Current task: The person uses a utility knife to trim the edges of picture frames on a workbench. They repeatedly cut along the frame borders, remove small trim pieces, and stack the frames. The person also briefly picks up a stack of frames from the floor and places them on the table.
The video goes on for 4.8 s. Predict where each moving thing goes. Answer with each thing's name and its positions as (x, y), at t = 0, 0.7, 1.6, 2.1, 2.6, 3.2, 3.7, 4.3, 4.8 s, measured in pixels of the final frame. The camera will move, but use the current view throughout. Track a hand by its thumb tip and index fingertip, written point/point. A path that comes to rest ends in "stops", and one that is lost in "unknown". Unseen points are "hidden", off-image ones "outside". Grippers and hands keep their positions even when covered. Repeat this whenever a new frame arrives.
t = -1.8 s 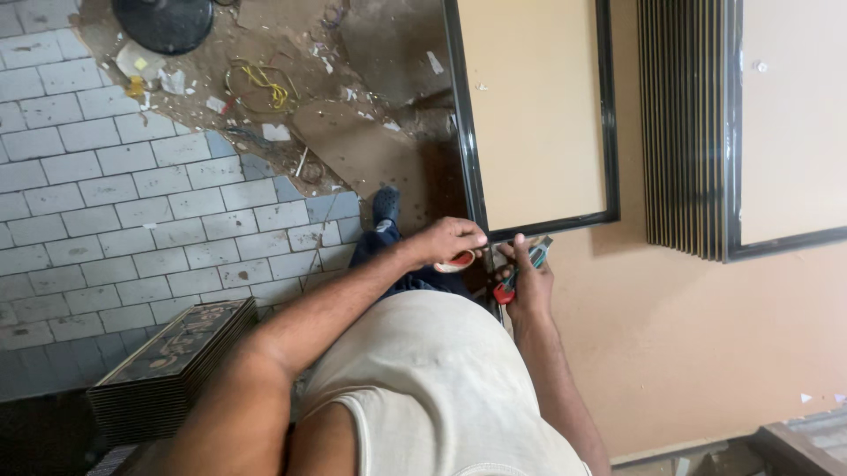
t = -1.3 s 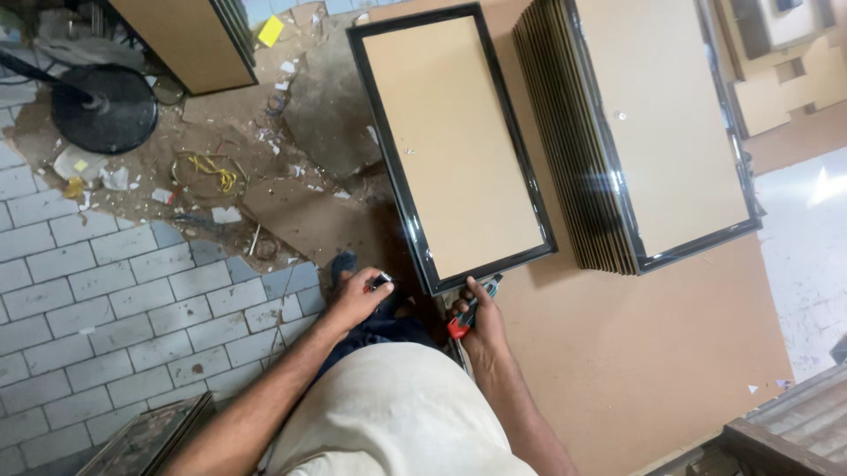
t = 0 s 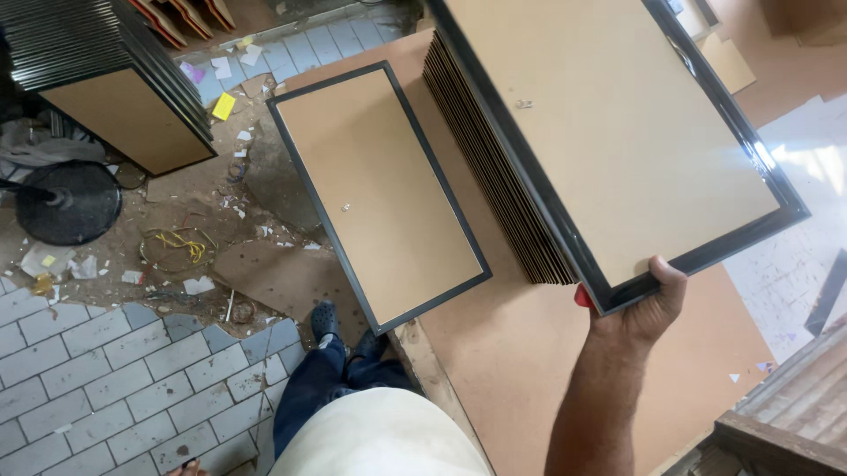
black picture frame with tan backing: (615, 119) (597, 127) hidden hidden (557, 136) stops
red and teal utility knife: (582, 296) (596, 282) hidden hidden hidden (385, 321) (381, 330) (410, 333) (581, 275)
roll of black tape: hidden (233, 434) (224, 434) (223, 437) (186, 326) (138, 183) (209, 196) (239, 227) (316, 304)
left hand: (231, 417)/(229, 428) (249, 421)/(248, 424) (237, 430)/(235, 428) (230, 446)/(235, 439) outside/(210, 468) (151, 181)/(154, 178) (219, 200)/(225, 196) (245, 231)/(249, 232) (318, 308)/(322, 302)
right hand: (656, 268)/(647, 231) (646, 249)/(635, 228) unknown

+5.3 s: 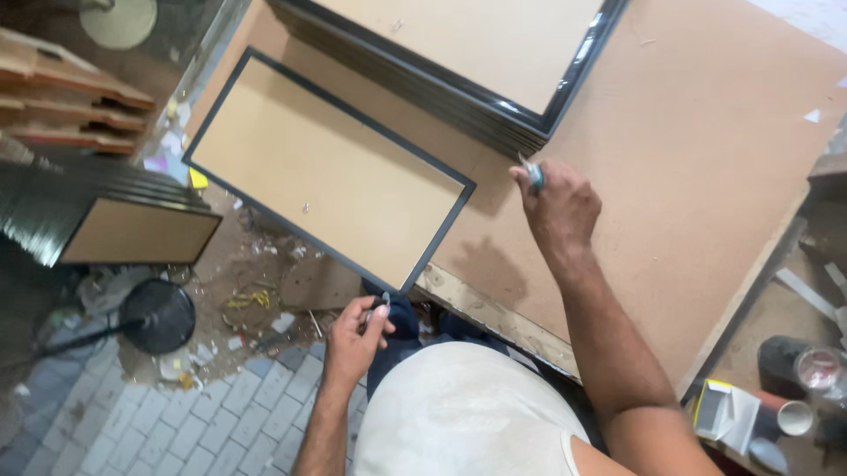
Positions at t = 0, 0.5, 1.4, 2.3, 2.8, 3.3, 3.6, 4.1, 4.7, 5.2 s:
black picture frame with tan backing: (328, 169) (328, 169) (327, 185) (338, 189) (338, 186) (335, 186) (330, 196) (373, 199) (335, 190) (335, 190)
red and teal utility knife: (533, 175) (475, 268) (480, 177) (468, 209) (428, 276) (437, 288) (457, 289) (505, 297) (344, 275) (445, 349)
roll of black tape: (375, 311) (434, 296) (382, 310) (391, 302) (401, 294) (401, 294) (422, 301) (371, 285) (303, 254) (229, 227)
left hand: (383, 311)/(385, 305) (450, 291)/(444, 280) (399, 296)/(398, 302) (405, 289)/(405, 296) (410, 282)/(413, 285) (410, 281)/(415, 290) (435, 292)/(438, 303) (383, 286)/(384, 280) (308, 264)/(317, 258) (236, 244)/(247, 239)
right hand: (509, 178)/(536, 188) (442, 281)/(448, 270) (460, 184)/(469, 177) (445, 211)/(476, 214) (420, 285)/(432, 283) (431, 296)/(447, 293) (426, 279)/(442, 273) (478, 290)/(488, 292) (320, 264)/(332, 258) (439, 322)/(440, 329)

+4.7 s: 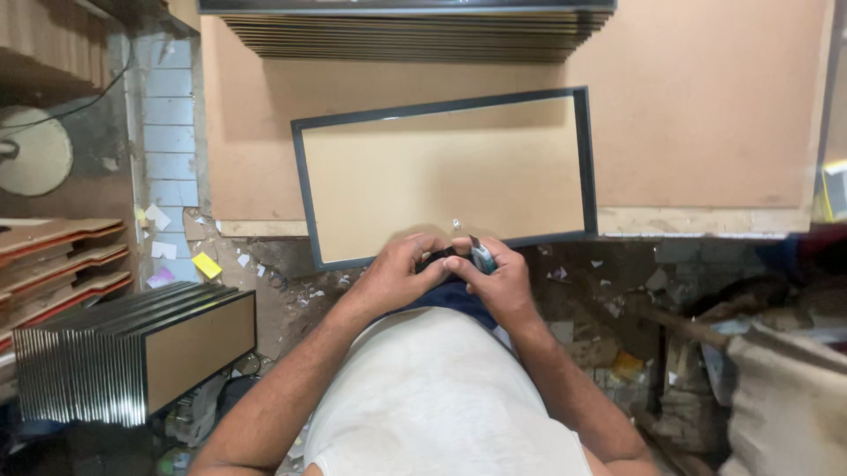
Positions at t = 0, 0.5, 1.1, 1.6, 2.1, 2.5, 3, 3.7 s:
black picture frame with tan backing: (446, 178) (446, 178) (446, 178) (430, 174) (431, 172) (435, 173) (483, 157) (474, 161)
red and teal utility knife: (482, 257) (597, 272) (613, 240) (613, 237) (614, 234) (614, 236) (442, 285) (405, 271)
roll of black tape: (431, 259) (327, 280) (293, 270) (293, 264) (293, 263) (296, 260) (369, 258) (374, 259)
left hand: (445, 265)/(444, 256) (347, 291)/(347, 283) (314, 275)/(311, 275) (315, 269)/(309, 273) (316, 267)/(308, 270) (316, 266)/(310, 268) (387, 259)/(382, 264) (392, 258)/(389, 258)
right hand: (453, 259)/(456, 248) (575, 252)/(578, 258) (591, 224)/(600, 226) (590, 221)/(600, 224) (591, 223)/(612, 226) (593, 224)/(619, 224) (462, 273)/(452, 240) (400, 275)/(413, 279)

